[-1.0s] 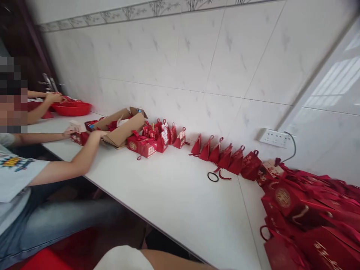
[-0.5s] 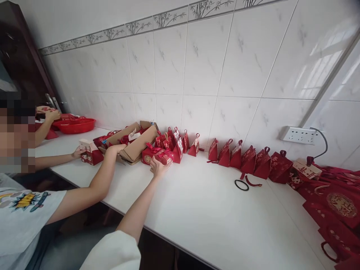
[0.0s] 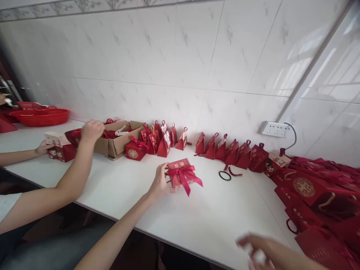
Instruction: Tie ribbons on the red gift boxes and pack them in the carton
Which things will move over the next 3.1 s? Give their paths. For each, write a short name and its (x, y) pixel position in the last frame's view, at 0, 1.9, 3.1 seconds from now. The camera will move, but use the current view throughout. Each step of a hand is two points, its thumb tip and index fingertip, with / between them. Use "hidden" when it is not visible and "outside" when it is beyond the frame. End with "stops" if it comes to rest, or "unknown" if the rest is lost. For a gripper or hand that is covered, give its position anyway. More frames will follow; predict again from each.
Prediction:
red gift box with pink ribbon bow: (179, 173) (211, 176) (214, 174)
left hand: (178, 185)/(169, 161) (209, 171)/(203, 174) (219, 185)/(216, 189)

